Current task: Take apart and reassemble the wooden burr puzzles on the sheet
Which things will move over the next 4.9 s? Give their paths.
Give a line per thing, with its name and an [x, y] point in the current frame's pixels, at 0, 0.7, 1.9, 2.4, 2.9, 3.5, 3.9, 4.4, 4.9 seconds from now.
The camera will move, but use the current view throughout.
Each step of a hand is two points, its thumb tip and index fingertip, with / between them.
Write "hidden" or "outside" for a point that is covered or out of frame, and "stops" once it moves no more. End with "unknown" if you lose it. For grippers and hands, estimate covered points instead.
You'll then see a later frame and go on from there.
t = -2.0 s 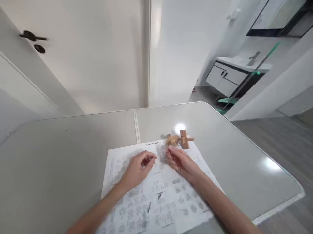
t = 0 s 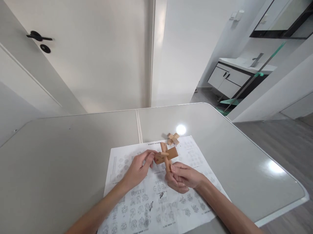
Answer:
flat wooden slat with notched slot: [164, 155] [161, 161] [156, 160] [156, 159] [152, 156] [162, 146] [161, 146] [156, 152] [153, 159]
flat wooden slat with oval slot: [169, 154] [162, 159] [161, 159] [161, 158] [158, 156] [154, 155] [137, 147] [131, 145] [134, 145]
flat wooden slat with notched slot: [166, 159] [162, 163] [161, 168] [160, 168] [157, 165] [156, 163] [141, 146] [135, 146] [138, 146]
left hand: [154, 154]/[158, 159] [157, 158]/[149, 170] [165, 180]/[158, 148] [164, 179]/[157, 148] [161, 173]/[153, 145] [160, 168]/[151, 145] [128, 141]/[141, 141] [121, 141]/[139, 143] [125, 142]/[139, 141]
right hand: [170, 166]/[177, 185] [168, 153]/[172, 164] [166, 158]/[164, 163] [165, 157]/[164, 160] [159, 167]/[157, 163] [168, 154]/[164, 151] [167, 153]/[164, 151] [164, 157]/[162, 152] [162, 163]/[157, 157]

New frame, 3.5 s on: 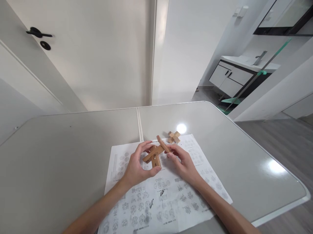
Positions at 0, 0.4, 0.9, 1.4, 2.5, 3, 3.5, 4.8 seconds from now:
flat wooden slat with notched slot: [163, 144] [161, 144] [156, 150] [153, 157] hidden hidden hidden [150, 156]
flat wooden slat with oval slot: [155, 153] [137, 144] [131, 143] [135, 143] [161, 153] [161, 159] [160, 158] [166, 152]
flat wooden slat with notched slot: [156, 161] [142, 144] [135, 144] [138, 144] [157, 163] [162, 169] [163, 173] [163, 173]
left hand: [160, 166]/[152, 143] [128, 139]/[142, 139] [121, 139]/[139, 141] [126, 140]/[139, 139] [160, 170]/[153, 146] [168, 184]/[157, 149] [170, 192]/[160, 153] [158, 171]/[163, 175]
right hand: [169, 152]/[164, 149] [167, 152]/[165, 149] [165, 155]/[162, 150] [162, 161]/[158, 155] [165, 164]/[156, 155] [167, 158]/[163, 151] [168, 158]/[165, 157] [172, 152]/[172, 154]

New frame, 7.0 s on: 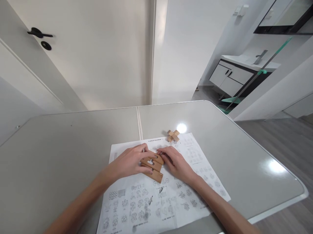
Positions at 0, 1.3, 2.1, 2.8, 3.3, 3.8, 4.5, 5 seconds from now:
flat wooden slat with notched slot: [152, 164] [118, 155] stops
flat wooden slat with oval slot: [156, 158] [116, 149] stops
flat wooden slat with notched slot: [154, 174] [123, 161] stops
left hand: [150, 169]/[156, 159] [152, 164]/[150, 164] [150, 163]/[151, 165] [145, 163]/[147, 168] stops
right hand: [164, 155]/[157, 153] [166, 153]/[161, 151] [165, 153]/[161, 153] [165, 153]/[161, 153] [165, 152]/[160, 153] [168, 148]/[165, 143] [171, 144]/[172, 135] [170, 143]/[169, 140]

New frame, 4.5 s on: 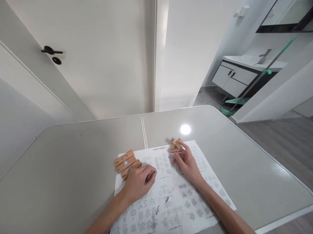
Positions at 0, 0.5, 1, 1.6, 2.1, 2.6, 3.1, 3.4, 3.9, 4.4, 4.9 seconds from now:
notched wooden block: [177, 144] [173, 147] [166, 156] [159, 178] [158, 178] [156, 174] [160, 177] [160, 177] [159, 178] [155, 174] [155, 174]
left hand: [154, 173]/[155, 176] [153, 173]/[155, 176] [155, 174]/[156, 172] [161, 188]/[159, 167] [162, 191]/[158, 171] [159, 186]/[157, 171] [163, 189]/[162, 175] [163, 189]/[161, 179] [163, 187]/[160, 180] [155, 177]/[159, 175] [156, 178]/[159, 176]
right hand: [176, 153]/[177, 143] [175, 152]/[174, 148] [173, 157]/[171, 161] [165, 175]/[162, 175] [163, 177]/[160, 171] [161, 182]/[161, 164] [162, 183]/[159, 166] [164, 184]/[159, 167] [163, 186]/[158, 167] [164, 178]/[162, 166] [165, 176]/[161, 169]

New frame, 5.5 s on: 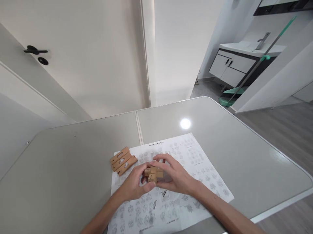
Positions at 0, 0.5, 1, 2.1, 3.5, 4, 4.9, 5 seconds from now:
notched wooden block: [154, 174] [153, 173] [154, 173] [153, 173] [157, 171] [157, 171] [161, 160] [159, 159]
darker notched wooden block: hidden hidden hidden hidden [159, 166] [159, 164] [147, 158] [146, 157]
pale notched wooden block: hidden hidden hidden hidden [152, 169] [151, 168] [148, 161] [147, 161]
left hand: [156, 183]/[156, 173] [157, 182]/[155, 175] [157, 181]/[154, 176] [157, 184]/[156, 171] [151, 171]/[155, 167] [151, 172]/[154, 169] [144, 163]/[145, 168] [144, 163]/[144, 167]
right hand: [155, 182]/[150, 164] [158, 182]/[151, 164] [158, 181]/[151, 164] [156, 180]/[150, 164] [155, 182]/[152, 161] [157, 181]/[153, 164] [160, 170]/[158, 155] [160, 168]/[159, 151]

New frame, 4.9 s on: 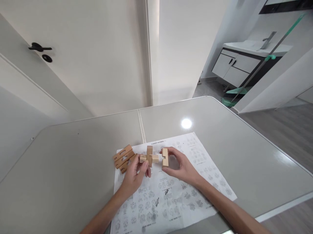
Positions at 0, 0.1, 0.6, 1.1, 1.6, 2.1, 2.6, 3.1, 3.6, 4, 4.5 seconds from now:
notched wooden block: [165, 157] [164, 156] [164, 159] [164, 159] [164, 159] [164, 159] [164, 159] [164, 159] [159, 163] [162, 170] [133, 201]
darker notched wooden block: [150, 155] [149, 154] [153, 156] [160, 168] [157, 175] [168, 155] [168, 152] [168, 151] [161, 163] [159, 164] [130, 184]
pale notched wooden block: [151, 159] [150, 158] [152, 160] [153, 163] [152, 164] [151, 164] [154, 170] [155, 170] [154, 170] [151, 172] [119, 195]
left hand: [147, 161]/[148, 165] [147, 160]/[147, 165] [150, 162]/[149, 167] [154, 164]/[151, 174] [152, 164]/[147, 175] [146, 159]/[142, 171] [154, 163]/[149, 169] [154, 163]/[150, 159] [163, 176]/[154, 153] [159, 172]/[155, 158] [131, 193]/[121, 179]
right hand: [162, 167]/[161, 153] [162, 165]/[162, 149] [159, 168]/[159, 150] [162, 172]/[162, 168] [166, 174]/[162, 179] [168, 159]/[170, 155] [169, 154]/[167, 151] [168, 153]/[166, 146] [165, 159]/[158, 154] [166, 159]/[160, 156] [166, 162]/[160, 161]

